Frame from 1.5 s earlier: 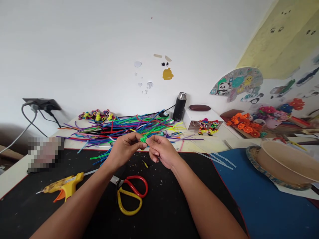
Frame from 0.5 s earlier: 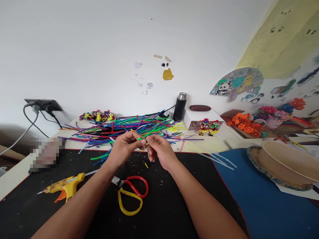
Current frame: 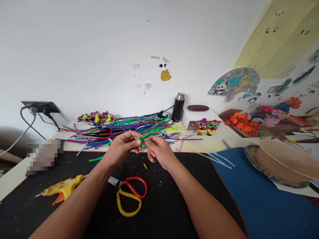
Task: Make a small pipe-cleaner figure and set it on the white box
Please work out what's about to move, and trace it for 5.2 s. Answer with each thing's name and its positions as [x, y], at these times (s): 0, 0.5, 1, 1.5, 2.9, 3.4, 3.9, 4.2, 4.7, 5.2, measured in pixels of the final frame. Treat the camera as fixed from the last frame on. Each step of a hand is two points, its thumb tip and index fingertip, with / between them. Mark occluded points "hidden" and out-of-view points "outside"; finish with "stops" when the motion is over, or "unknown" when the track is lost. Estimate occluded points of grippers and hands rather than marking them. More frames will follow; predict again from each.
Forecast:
small folded green pipe-cleaner piece: [142, 141] [143, 141] [143, 140] [143, 140] [142, 139] [143, 139] [141, 142] [140, 145] stops
left hand: [144, 141]/[142, 139] [143, 139]/[138, 142] [146, 139]/[140, 142] [145, 139]/[140, 142] [143, 139]/[143, 137] [143, 138]/[143, 139] [141, 138]/[141, 140] [141, 142]/[139, 143] [140, 144]/[139, 145] [140, 144]/[138, 145]
right hand: [143, 138]/[146, 145] [141, 142]/[142, 144] [141, 141]/[140, 146] [142, 141]/[140, 147] [144, 138]/[144, 148] [144, 138]/[143, 148] [143, 141]/[142, 149] [142, 146]/[142, 154] [140, 148]/[141, 157] [139, 148]/[141, 156]

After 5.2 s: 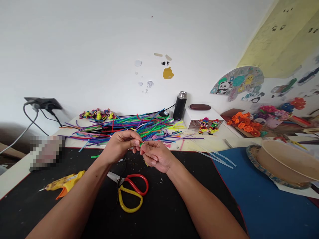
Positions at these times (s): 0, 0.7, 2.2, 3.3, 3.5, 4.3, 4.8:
small folded green pipe-cleaner piece: [141, 144] [143, 142] [144, 140] [147, 140] stops
left hand: [142, 141]/[140, 143] [143, 140]/[144, 139] [146, 137]/[144, 141] [148, 137]/[143, 150] [144, 134]/[144, 144] [146, 136]/[145, 140] [149, 141]/[147, 142]
right hand: [141, 146]/[143, 154] [144, 142]/[145, 151] [145, 137]/[147, 146] [149, 133]/[151, 147] [152, 131]/[154, 144] [150, 131]/[153, 145] [150, 133]/[151, 146]

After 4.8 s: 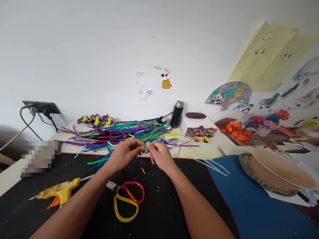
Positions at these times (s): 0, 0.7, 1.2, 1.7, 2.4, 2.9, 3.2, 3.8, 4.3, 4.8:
small folded green pipe-cleaner piece: [146, 147] [167, 163] [163, 164] stops
long green pipe cleaner: hidden hidden hidden [149, 137] [152, 127] [157, 137] [156, 138] [153, 138] [151, 138] [152, 141]
left hand: [147, 148]/[145, 149] [164, 170]/[165, 170] [145, 146]/[146, 148] [137, 144]/[137, 146] [145, 135]/[144, 137] [146, 142]/[147, 144] [145, 141]/[146, 142] [149, 137]/[148, 144] [142, 134]/[143, 136] [143, 134]/[145, 140]
right hand: [148, 140]/[148, 153] [170, 128]/[166, 138] [167, 129]/[163, 139] [162, 131]/[159, 142] [158, 133]/[155, 141] [155, 136]/[155, 142] [155, 136]/[151, 138] [161, 132]/[156, 134] [158, 133]/[153, 138] [156, 134]/[152, 139]

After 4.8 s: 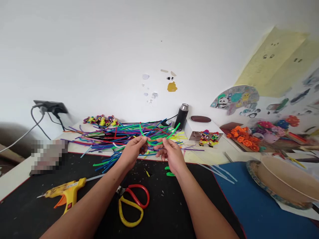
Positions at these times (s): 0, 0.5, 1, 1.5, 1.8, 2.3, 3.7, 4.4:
long green pipe cleaner: [158, 143] [158, 142] [144, 130] [149, 135] hidden hidden hidden hidden
long blue pipe cleaner: hidden hidden hidden hidden hidden hidden [146, 134] [166, 139]
left hand: [149, 137]/[150, 142] [152, 138]/[152, 146] [128, 125]/[131, 126] [142, 138]/[139, 140] [139, 151]/[139, 151] [137, 146]/[136, 148] [142, 139]/[142, 141] [140, 145]/[141, 147]
right hand: [162, 137]/[157, 141] [165, 136]/[163, 144] [171, 133]/[171, 146] [175, 132]/[168, 136] [170, 133]/[164, 139] [164, 136]/[158, 142] [162, 137]/[159, 137] [168, 135]/[167, 142]

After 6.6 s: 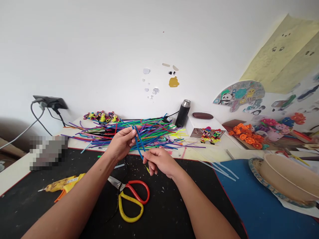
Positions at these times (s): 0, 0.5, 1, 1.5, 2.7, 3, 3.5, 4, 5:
left hand: [138, 131]/[141, 128] [138, 133]/[140, 130] [139, 134]/[139, 132] [137, 132]/[135, 134] [130, 128]/[130, 128] stops
right hand: [142, 152]/[145, 163] [141, 155]/[144, 166] [141, 156]/[144, 167] [142, 153]/[143, 164] [153, 138]/[145, 156] [153, 139]/[147, 154] [152, 142]/[149, 154] [150, 144]/[148, 155] [149, 145]/[149, 157]

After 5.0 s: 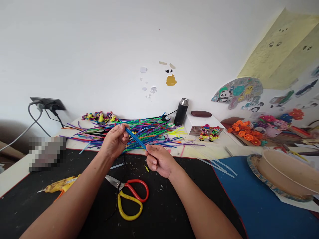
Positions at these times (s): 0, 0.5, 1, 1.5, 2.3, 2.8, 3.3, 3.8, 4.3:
left hand: [126, 125]/[127, 126] [125, 125]/[124, 125] [126, 126]/[126, 126] [127, 126]/[126, 126] [127, 125]/[125, 126] [126, 125]/[126, 128] [126, 124]/[126, 128] [127, 124]/[128, 125] [137, 135]/[139, 136]

